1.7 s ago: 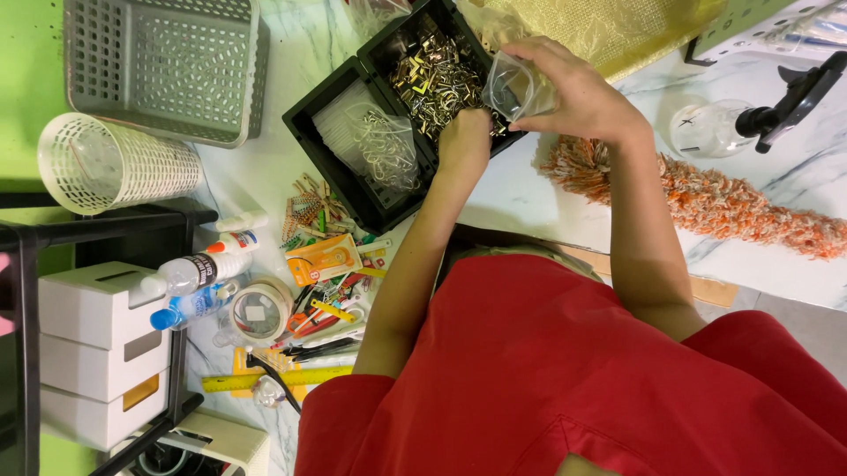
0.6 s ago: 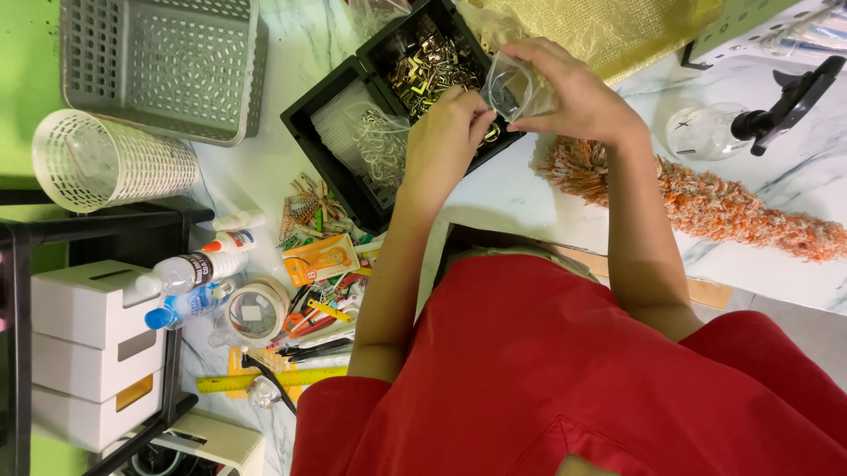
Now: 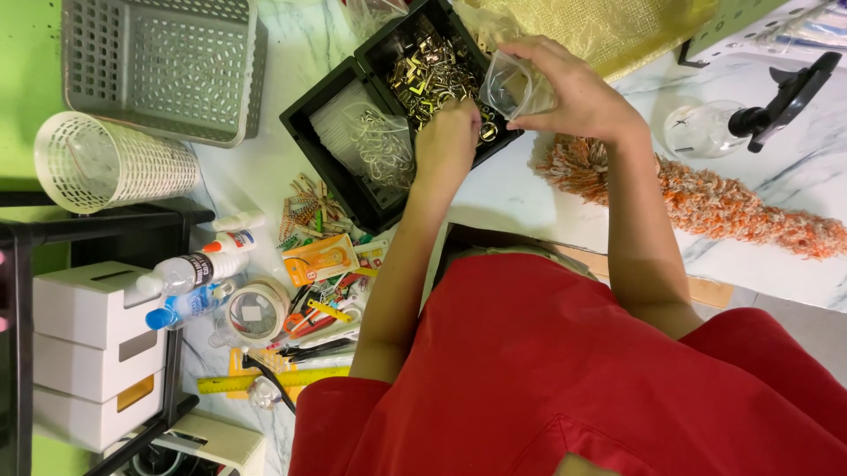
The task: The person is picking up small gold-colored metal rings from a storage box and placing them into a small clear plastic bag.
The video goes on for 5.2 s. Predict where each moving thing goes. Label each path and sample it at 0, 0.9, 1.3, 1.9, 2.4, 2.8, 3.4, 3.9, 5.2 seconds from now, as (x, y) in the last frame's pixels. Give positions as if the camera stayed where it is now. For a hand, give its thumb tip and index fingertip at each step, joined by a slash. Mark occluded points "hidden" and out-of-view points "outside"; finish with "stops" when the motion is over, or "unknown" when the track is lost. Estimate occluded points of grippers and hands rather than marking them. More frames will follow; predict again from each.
clear plastic bag with flat metal pieces: (516, 87) (518, 86) (520, 80) (510, 79) (511, 80) (515, 84) (513, 86) (517, 82) outside
clear zip bag with metal rings: (376, 13) (376, 13) (376, 13) (376, 13) (376, 13) (376, 13) (376, 13) (376, 13) outside
left hand: (474, 123)/(473, 122) (495, 102)/(491, 92) (502, 89)/(501, 72) (478, 129)/(476, 123) (485, 127)/(486, 113) (493, 106)/(488, 92) (472, 137)/(469, 131) (467, 132)/(472, 127) (358, 3)/outside
right hand: (511, 129)/(501, 45) (508, 131)/(498, 47) (516, 124)/(501, 39) (506, 124)/(502, 35) (500, 126)/(508, 36) (504, 130)/(504, 43) (504, 130)/(504, 41) (509, 126)/(512, 34) outside

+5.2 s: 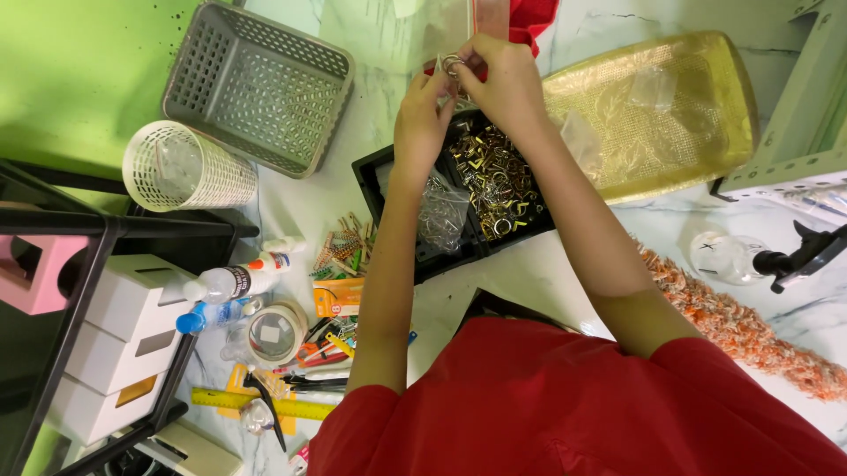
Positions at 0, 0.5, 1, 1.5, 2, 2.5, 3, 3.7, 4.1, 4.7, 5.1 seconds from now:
clear zip bag with metal rings: (450, 77) (443, 75) (441, 85) (431, 77) (437, 73) (444, 79) (446, 79) (446, 79) (446, 79) (446, 79) (454, 82)
left hand: (453, 99)/(450, 76) (452, 99)/(447, 88) (453, 105)/(447, 95) (453, 114)/(445, 107) (457, 115)/(452, 103) (465, 122)/(465, 98) (492, 150)/(487, 137) (505, 183)/(506, 164) (511, 183)/(511, 172) (464, 110)/(458, 106) (456, 103)/(458, 77)
right hand: (457, 64)/(462, 58) (449, 54)/(451, 49) (455, 50)/(446, 52) (481, 45)/(475, 52) (489, 96)/(486, 87) (499, 130)/(492, 121) (509, 112)/(500, 100) (512, 67)/(490, 72) (510, 65)/(487, 75) (475, 105)/(477, 87) (490, 78)/(494, 68)

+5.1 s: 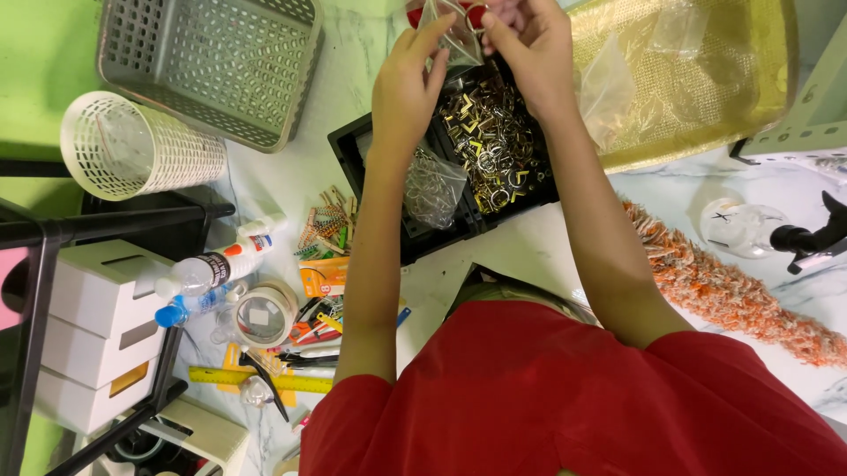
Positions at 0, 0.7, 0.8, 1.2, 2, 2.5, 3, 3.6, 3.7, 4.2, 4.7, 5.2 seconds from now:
clear zip bag with metal rings: (451, 34) (442, 37) (441, 36) (447, 39) (458, 50) stops
clear plastic bag of gold clasps: (562, 88) (562, 88) (562, 88) (562, 88) (569, 95) (574, 99) (579, 100) (568, 101) (569, 99) (584, 95) (577, 94) (570, 118)
left hand: (445, 52)/(447, 20) (434, 63)/(429, 52) (436, 63)/(430, 51) (441, 62)/(437, 50) (496, 118)/(490, 87) (552, 99)/(551, 83) (571, 103)/(577, 84) (516, 135)/(522, 129) (518, 133)/(523, 129) (589, 106)/(580, 99) (539, 140)/(536, 125) (549, 140)/(540, 135)
right hand: (484, 19)/(488, 7) (471, 28)/(475, 25) (479, 65)/(485, 60) (477, 115)/(460, 108) (501, 113)/(504, 88) (603, 101)/(611, 100) (605, 89)/(612, 89) (590, 113)/(599, 103) (593, 108)/(604, 106) (605, 100)/(612, 106) (590, 107)/(609, 105) (565, 152)/(578, 120)

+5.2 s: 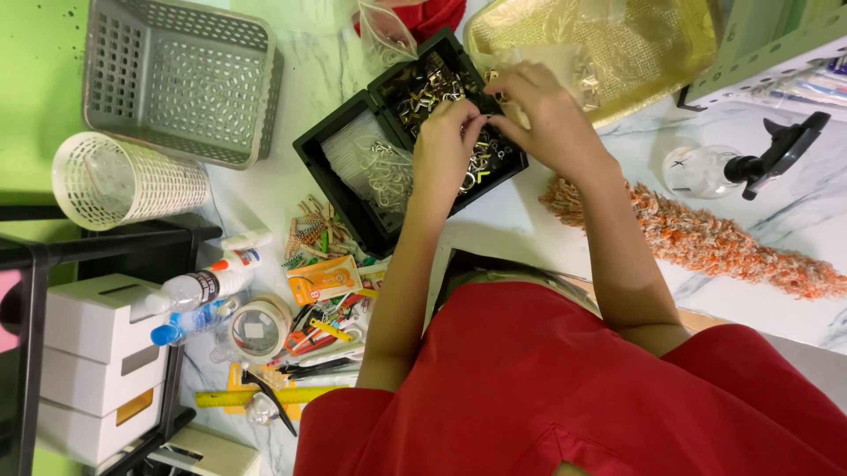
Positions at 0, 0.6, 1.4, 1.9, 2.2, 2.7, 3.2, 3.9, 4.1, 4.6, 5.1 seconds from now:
clear plastic bag with flat metal pieces: (572, 74) (572, 74) (572, 74) (572, 74) (572, 74) (572, 74) (572, 74) (572, 74) (526, 93) (547, 72) (554, 81)
clear plastic bag of silver hooks: (388, 172) (395, 187) (396, 186) (404, 187) (398, 187) (402, 198) (400, 191) (390, 178) stops
left hand: (483, 118)/(474, 115) (380, 172)/(376, 166) (382, 189)/(380, 182) (388, 192)/(386, 184) (382, 194)/(379, 186) (384, 197)/(379, 192) (381, 174)/(370, 163) (469, 120)/(468, 110) (499, 117)/(495, 112) (519, 115)/(517, 108) (523, 118)/(520, 110)
right hand: (492, 124)/(493, 92) (390, 145)/(392, 135) (431, 132)/(426, 124) (389, 161)/(383, 151) (385, 156)/(382, 149) (394, 182)/(389, 177) (384, 170)/(386, 157) (509, 100)/(523, 76) (528, 125)/(536, 83) (537, 110)/(549, 89) (540, 116)/(548, 118)

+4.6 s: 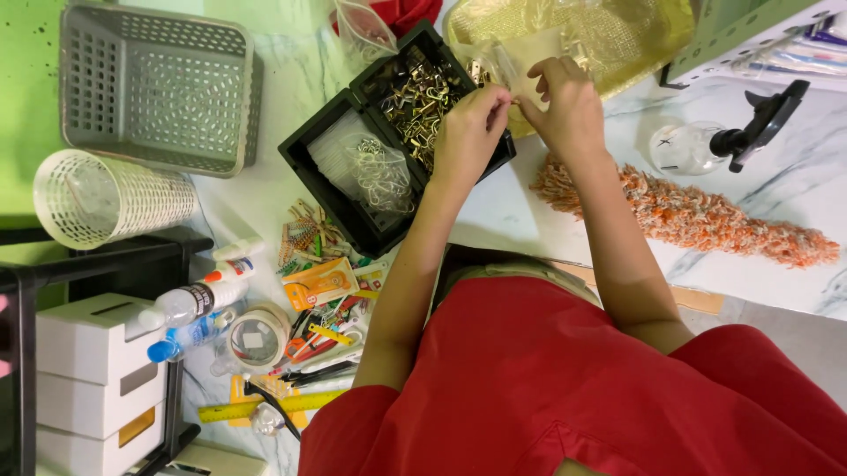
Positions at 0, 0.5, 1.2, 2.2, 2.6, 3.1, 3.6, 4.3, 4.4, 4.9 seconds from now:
clear plastic bag with flat metal pieces: (532, 61) (541, 67) (521, 82) (510, 92) (512, 90) (515, 89) (509, 82) (509, 92) stops
left hand: (506, 106)/(503, 98) (510, 108)/(506, 100) (507, 109)/(505, 99) (484, 105)/(487, 92) (465, 139)/(465, 132) (466, 143)/(471, 139) (508, 116)/(501, 103) (467, 132)/(466, 128) (457, 154)/(465, 150) (473, 154)/(470, 150)
right hand: (524, 99)/(534, 78) (527, 106)/(536, 107) (532, 99)/(542, 106) (517, 110)/(529, 113) (516, 110)/(530, 112) (523, 113)/(536, 113) (520, 110)/(532, 110) (520, 116)/(530, 116) stops

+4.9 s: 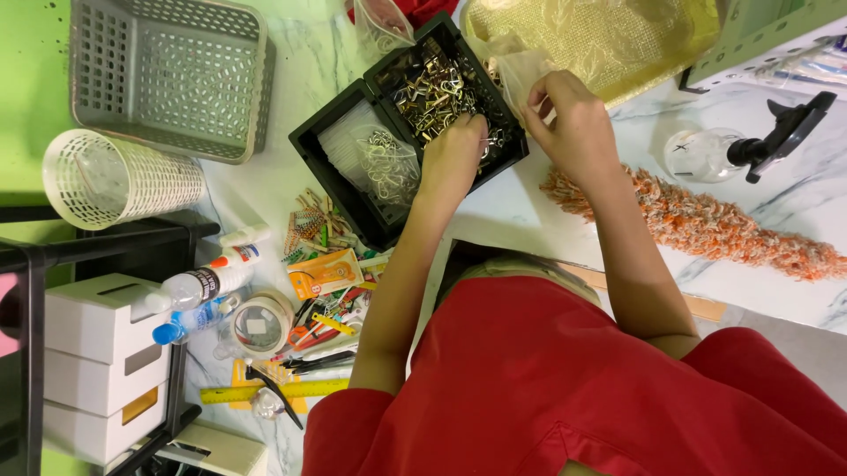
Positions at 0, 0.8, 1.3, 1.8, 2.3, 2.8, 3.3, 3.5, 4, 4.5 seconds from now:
clear plastic bag with flat metal pieces: (521, 78) (516, 94) (516, 94) (516, 94) (516, 94) (516, 94) (516, 94) (516, 94) (516, 94) (522, 87)
left hand: (481, 142)/(478, 138) (363, 169)/(365, 161) (376, 180)/(376, 174) (378, 181)/(378, 173) (383, 182)/(382, 174) (383, 180)/(381, 171) (400, 171)/(397, 157) (442, 149)/(427, 126) (491, 117)/(488, 101) (503, 110)/(503, 96)
right hand: (531, 106)/(539, 101) (371, 149)/(371, 134) (444, 154)/(440, 135) (446, 128)/(440, 119) (393, 134)/(390, 123) (443, 133)/(432, 121) (436, 135)/(434, 124) (444, 134)/(441, 118) (502, 104)/(513, 86) (523, 152)/(498, 46)

